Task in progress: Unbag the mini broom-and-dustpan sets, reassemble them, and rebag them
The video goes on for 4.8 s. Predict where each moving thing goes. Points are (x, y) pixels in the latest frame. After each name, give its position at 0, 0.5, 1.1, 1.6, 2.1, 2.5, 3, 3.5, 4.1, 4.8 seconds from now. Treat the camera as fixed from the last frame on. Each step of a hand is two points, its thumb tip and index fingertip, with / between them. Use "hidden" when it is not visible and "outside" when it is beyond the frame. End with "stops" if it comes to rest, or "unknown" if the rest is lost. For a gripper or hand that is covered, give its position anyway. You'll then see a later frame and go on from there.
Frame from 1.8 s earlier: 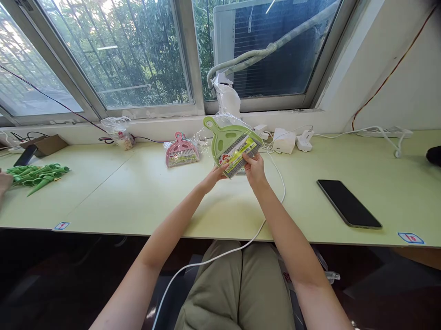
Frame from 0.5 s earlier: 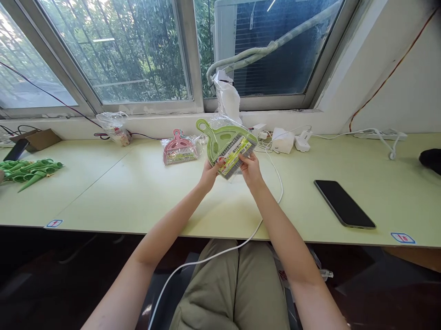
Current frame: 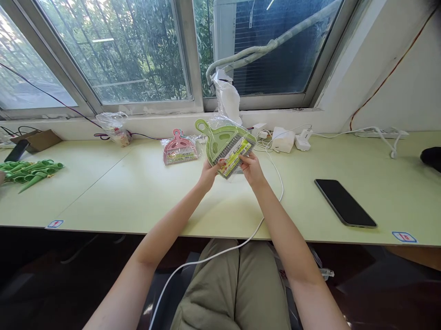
bagged green broom-and-dustpan set: (227, 147) (229, 144) (228, 144) (226, 146) (222, 152) (220, 155) (219, 155) (222, 157) (219, 157) (220, 161)
left hand: (226, 161)/(222, 153) (227, 159)/(227, 156) (222, 157)/(220, 150) (223, 160)/(219, 154) (213, 162)/(212, 158) (210, 162)/(212, 160) (209, 160)/(211, 158) (208, 157)/(211, 156) (205, 164)/(209, 160) (205, 159)/(208, 160)
right hand: (239, 154)/(243, 149) (239, 153)/(242, 148) (239, 152)/(243, 149) (248, 146)/(242, 148) (249, 148)/(250, 139) (243, 163)/(241, 145) (241, 164)/(241, 147) (244, 156)/(247, 151) (239, 163)/(240, 147) (239, 159)/(238, 160)

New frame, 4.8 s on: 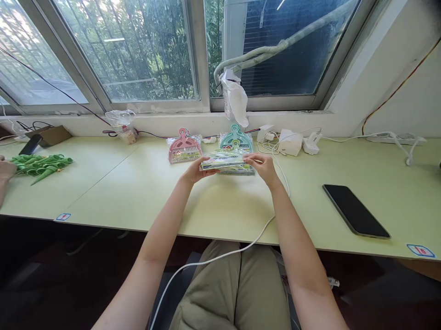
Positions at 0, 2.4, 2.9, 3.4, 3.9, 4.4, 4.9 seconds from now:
bagged green broom-and-dustpan set: (226, 161) (242, 145) (239, 147) (238, 152) (236, 157) (230, 161) (222, 154)
left hand: (210, 158)/(214, 160) (224, 165)/(224, 145) (228, 165)/(226, 155) (228, 165)/(228, 166) (225, 166)/(229, 169) (218, 159)/(205, 148) (201, 147)/(205, 150)
right hand: (245, 160)/(244, 161) (264, 151)/(261, 142) (262, 151)/(260, 145) (261, 152)/(253, 149) (251, 152)/(250, 147) (241, 159)/(245, 164) (244, 154)/(247, 161)

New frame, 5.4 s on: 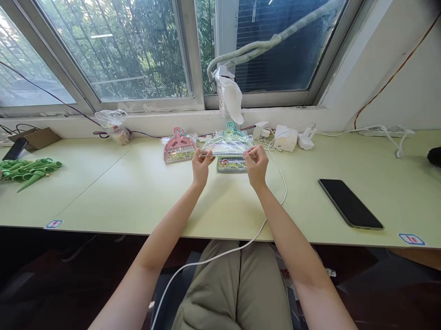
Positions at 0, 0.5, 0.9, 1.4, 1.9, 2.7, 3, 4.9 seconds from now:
bagged green broom-and-dustpan set: (227, 147) (229, 150) (224, 147) (225, 146) (227, 146) (227, 146) (227, 145) (314, 161)
left hand: (213, 151)/(207, 157) (214, 156)/(210, 153) (212, 156)/(207, 150) (211, 153)/(210, 154) (216, 153)/(213, 155) (212, 152)/(212, 156) (212, 153)/(212, 156) (181, 161)/(177, 158)
right hand: (245, 151)/(251, 159) (242, 154)/(247, 160) (240, 156)/(242, 160) (242, 154)/(244, 146) (243, 154)/(246, 146) (241, 154)/(240, 154) (243, 153)/(238, 155) (333, 156)/(336, 164)

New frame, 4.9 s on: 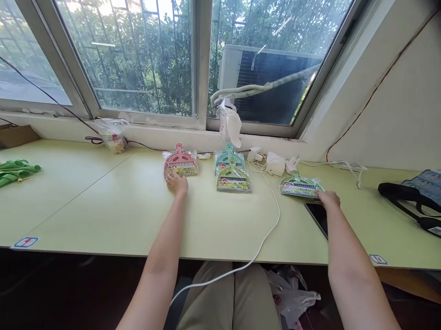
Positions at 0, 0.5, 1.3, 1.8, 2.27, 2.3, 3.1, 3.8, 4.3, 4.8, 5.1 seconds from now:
left hand: (182, 176)/(177, 173) (181, 176)/(178, 173) (183, 176)/(180, 173) (184, 175)/(182, 174) (201, 174)/(205, 169) (211, 176)/(215, 172) (289, 197)/(290, 191) stops
right hand: (316, 183)/(318, 191) (297, 181)/(298, 178) (294, 191)/(293, 190) (293, 189)/(292, 191) (288, 188)/(288, 189) (288, 188)/(288, 189) (290, 190)/(287, 190) (308, 194)/(302, 195) (309, 194)/(307, 192) (306, 192)/(300, 190) (304, 194)/(303, 193)

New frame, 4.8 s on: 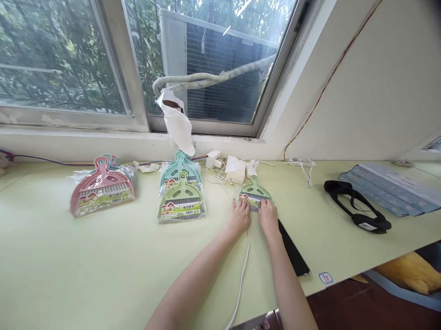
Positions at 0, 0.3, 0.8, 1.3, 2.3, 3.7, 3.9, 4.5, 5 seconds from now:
bagged green broom-and-dustpan set: (182, 201) (182, 201) (182, 201) (182, 201) (183, 199) (185, 188) (184, 188) (184, 182) (185, 184)
left hand: (248, 214)/(251, 204) (248, 214)/(251, 203) (250, 213)/(253, 201) (205, 221)/(209, 208) (166, 211)/(164, 197) (186, 213)/(184, 200) (186, 211)/(184, 198) (186, 207)/(183, 194) (186, 207)/(182, 194)
right hand: (264, 206)/(259, 202) (263, 207)/(263, 205) (264, 208)/(263, 205) (253, 204)/(250, 196) (184, 223)/(176, 217) (188, 211)/(199, 193) (187, 211)/(199, 192) (185, 208)/(196, 189) (183, 209)/(194, 188)

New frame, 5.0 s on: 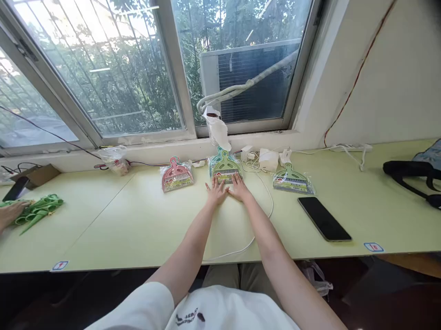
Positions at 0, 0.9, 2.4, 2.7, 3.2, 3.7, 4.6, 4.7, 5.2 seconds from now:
bagged green broom-and-dustpan set: (226, 171) (227, 172) (225, 169) (227, 177) (226, 182) stops
bagged pink broom-and-dustpan set: (176, 176) (176, 176) (176, 176) (176, 176) (176, 176) (183, 182) (190, 183) (191, 180) (198, 180)
left hand: (229, 187)/(224, 179) (230, 187)/(227, 178) (227, 188)/(224, 180) (221, 189)/(223, 182) (161, 189)/(159, 188) (173, 188)/(172, 192) (180, 191)/(181, 187) (181, 190)/(183, 184) (188, 191)/(189, 183)
right hand: (227, 189)/(233, 174) (229, 189)/(228, 175) (233, 182)/(228, 177) (226, 187)/(220, 181) (222, 187)/(215, 183) (224, 186)/(218, 182) (224, 185)/(220, 185) (221, 186)/(218, 185) (205, 195)/(199, 191)

